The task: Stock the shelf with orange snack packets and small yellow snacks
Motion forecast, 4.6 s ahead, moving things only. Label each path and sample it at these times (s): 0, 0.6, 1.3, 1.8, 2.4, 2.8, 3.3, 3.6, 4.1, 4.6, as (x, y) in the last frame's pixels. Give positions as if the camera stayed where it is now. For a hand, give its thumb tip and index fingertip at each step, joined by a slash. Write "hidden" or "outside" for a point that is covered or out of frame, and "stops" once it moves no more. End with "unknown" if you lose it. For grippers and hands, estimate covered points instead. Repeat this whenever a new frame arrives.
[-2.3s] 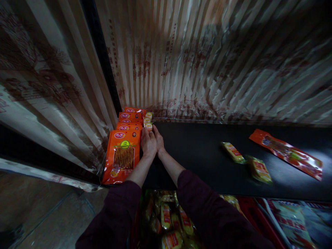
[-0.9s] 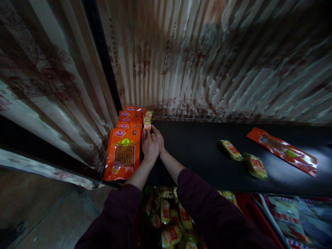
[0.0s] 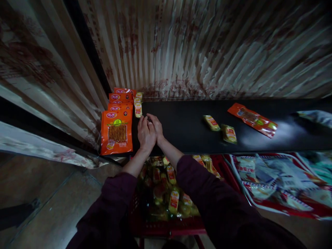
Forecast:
small yellow snack pack with red label: hidden hidden (167, 160) (167, 160) (167, 160) (167, 160) (167, 160) (167, 160) (167, 160) (166, 168)
left hand: (149, 124)/(148, 117) (163, 165)/(163, 153) (169, 181)/(172, 176) (163, 174)/(167, 170) (165, 172)/(168, 170) (166, 168)/(169, 167) (170, 173)/(173, 175) (167, 175)/(170, 178) (161, 169)/(164, 167) (162, 167)/(163, 165)
right hand: (148, 122)/(145, 115) (162, 158)/(155, 146) (175, 181)/(169, 170) (170, 180)/(167, 167) (171, 179)/(168, 166) (175, 172)/(169, 165) (183, 172)/(178, 164) (177, 166)/(171, 158) (170, 160)/(168, 160) (171, 173)/(168, 163)

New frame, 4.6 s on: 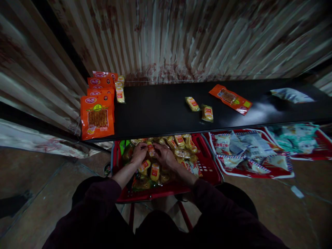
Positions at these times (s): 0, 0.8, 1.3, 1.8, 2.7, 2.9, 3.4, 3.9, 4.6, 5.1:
left hand: (146, 148)/(148, 146) (154, 150)/(152, 142) (153, 151)/(154, 141) (152, 151)/(155, 146) (150, 148)/(149, 140) (151, 146)/(149, 140) (152, 147)/(150, 142) (151, 147)/(147, 145) (150, 148)/(147, 148) (151, 148)/(150, 147)
right hand: (155, 152)/(152, 144) (157, 154)/(157, 143) (158, 151)/(158, 142) (159, 150)/(158, 142) (157, 152)/(157, 147) (158, 151)/(157, 147) (160, 150)/(158, 148) (159, 151)/(157, 146) stops

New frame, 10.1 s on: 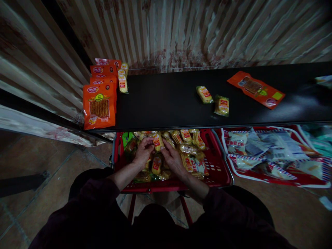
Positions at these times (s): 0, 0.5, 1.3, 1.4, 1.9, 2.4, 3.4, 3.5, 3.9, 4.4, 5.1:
small yellow snack pack with red label: (157, 142) (157, 143) (153, 141) (153, 142) (150, 142) (147, 138) (139, 124) (138, 123) (136, 116) (133, 106) (128, 100)
left hand: (155, 147)/(154, 141) (156, 148)/(155, 141) (150, 146)/(151, 143) (149, 147)/(151, 144) (146, 148)/(149, 146) (141, 145)/(145, 142) (133, 130)/(137, 127) (132, 129)/(137, 126) (131, 122)/(135, 119) (127, 112)/(131, 108) (126, 108)/(129, 101)
right hand: (161, 147)/(160, 138) (161, 148)/(159, 141) (156, 147)/(155, 140) (156, 148)/(154, 141) (152, 149)/(152, 139) (150, 145)/(149, 136) (143, 132)/(141, 125) (142, 131)/(141, 123) (140, 124)/(140, 117) (137, 115)/(136, 108) (133, 109)/(131, 102)

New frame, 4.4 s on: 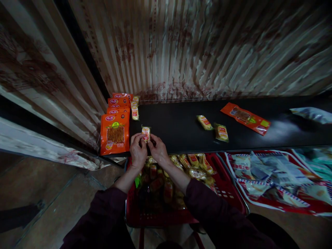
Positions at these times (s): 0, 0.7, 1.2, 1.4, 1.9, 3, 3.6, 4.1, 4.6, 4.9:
small yellow snack pack with red label: (146, 134) (141, 128) (137, 123) (136, 121) (136, 120) (134, 117) stops
left hand: (141, 140)/(145, 136) (139, 135)/(142, 129) (139, 131)/(139, 124) (139, 128)/(139, 121) (139, 125)/(137, 119) (137, 123)/(134, 119) stops
right hand: (149, 142)/(147, 135) (144, 135)/(143, 129) (141, 131)/(140, 123) (140, 129)/(139, 120) (140, 127)/(139, 119) (139, 124)/(140, 114) (137, 123)/(137, 115) stops

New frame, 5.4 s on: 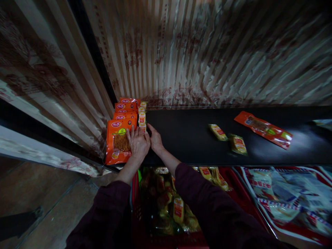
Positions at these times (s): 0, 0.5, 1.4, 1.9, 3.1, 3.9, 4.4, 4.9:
small yellow snack pack with red label: (142, 123) (143, 122) (142, 124) (142, 124) (142, 131) stops
left hand: (146, 133)/(143, 129) (146, 133)/(143, 128) (144, 130)/(141, 125) (145, 131)/(140, 125) (158, 155)/(158, 148) (174, 198)/(178, 196) (177, 210)/(178, 205) (168, 191)/(165, 186)
right hand: (146, 133)/(146, 124) (146, 133)/(146, 124) (145, 130)/(145, 121) (144, 131)/(145, 123) (157, 151)/(154, 142) (179, 197)/(171, 186) (185, 202)/(179, 192) (179, 193)/(174, 189)

